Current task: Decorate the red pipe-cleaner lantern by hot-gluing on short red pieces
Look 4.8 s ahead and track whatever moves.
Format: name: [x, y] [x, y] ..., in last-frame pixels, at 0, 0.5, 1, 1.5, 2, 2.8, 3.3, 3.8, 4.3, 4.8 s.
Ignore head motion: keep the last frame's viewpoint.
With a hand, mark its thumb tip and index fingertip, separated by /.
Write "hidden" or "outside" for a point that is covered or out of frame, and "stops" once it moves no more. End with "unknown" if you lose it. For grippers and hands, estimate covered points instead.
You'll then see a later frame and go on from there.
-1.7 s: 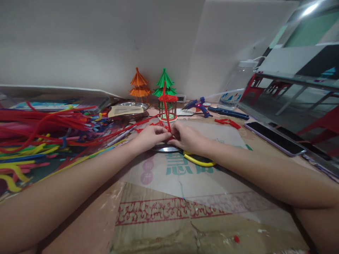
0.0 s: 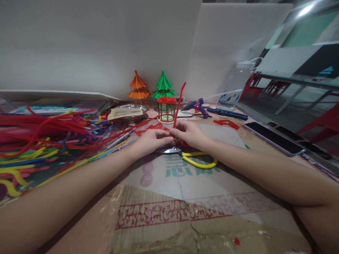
scissors with yellow and red handles: [186, 154] [186, 154] [184, 151] [204, 132] [204, 135] [203, 138] stops
long red pipe cleaner: [179, 107] [178, 107] [174, 104] [169, 104] [175, 105] [178, 105] stops
left hand: [176, 140]/[175, 142] [174, 137]/[171, 142] [174, 134]/[170, 139] [172, 132]/[169, 136] [172, 134]/[171, 140] [172, 137]/[173, 142] stops
right hand: [168, 131]/[174, 133] [174, 131]/[175, 130] [196, 153]/[178, 147] [194, 140]/[188, 130] [194, 143]/[195, 140] [192, 146]/[191, 143] stops

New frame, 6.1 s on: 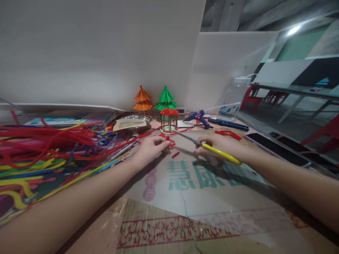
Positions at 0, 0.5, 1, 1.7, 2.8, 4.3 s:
scissors with yellow and red handles: [204, 145] [198, 161] [197, 165] stops
long red pipe cleaner: [185, 130] [185, 130] [179, 133] [180, 137] [179, 126] [179, 129]
short red pipe-cleaner piece: [171, 142] [163, 140] [170, 142] [170, 143] [172, 144] [170, 142]
left hand: [172, 142]/[171, 146] [163, 139]/[165, 139] [171, 138]/[168, 140] [170, 142]/[171, 144] [175, 145]/[176, 151] [174, 149]/[175, 140]
right hand: [193, 151]/[199, 152] [197, 164]/[190, 159] [188, 136]/[185, 135] [179, 137]/[177, 138] [172, 140]/[177, 140] [170, 146]/[173, 148]

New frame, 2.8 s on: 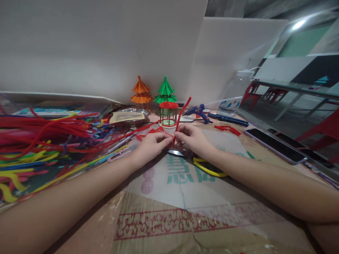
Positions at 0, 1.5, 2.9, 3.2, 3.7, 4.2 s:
left hand: [174, 139]/[175, 144] [174, 142]/[174, 134] [174, 141]/[173, 148] [173, 141]/[174, 148] [174, 142]/[173, 148] [173, 140]/[170, 151]
right hand: [171, 134]/[176, 134] [169, 140]/[172, 142] [170, 137]/[175, 138] [170, 136]/[176, 139] [170, 137]/[174, 140] [170, 137]/[173, 141]

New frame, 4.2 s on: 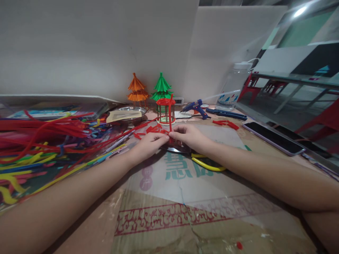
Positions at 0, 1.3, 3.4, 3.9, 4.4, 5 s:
long red pipe cleaner: [170, 114] [169, 114] [176, 110] [178, 109] [174, 112] [175, 112]

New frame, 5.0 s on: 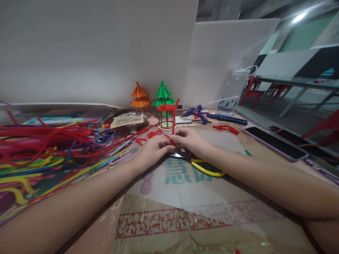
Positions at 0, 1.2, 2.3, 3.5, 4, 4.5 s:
scissors with yellow and red handles: [194, 160] [191, 158] [202, 146] [201, 146] [200, 142] [198, 149]
long red pipe cleaner: [174, 119] [166, 117] [178, 122] [177, 123] [181, 127] [181, 127]
short red pipe-cleaner piece: [171, 141] [169, 138] [173, 143] [173, 143] [172, 141] [161, 132]
left hand: [175, 148]/[174, 150] [170, 137]/[171, 144] [175, 147]/[177, 150] [175, 148]/[177, 152] [173, 145]/[173, 152] [161, 135]/[162, 128]
right hand: [168, 136]/[174, 139] [207, 158]/[182, 154] [193, 154]/[192, 148] [192, 156]/[191, 150] [189, 150]/[193, 148] [196, 157]/[193, 149]

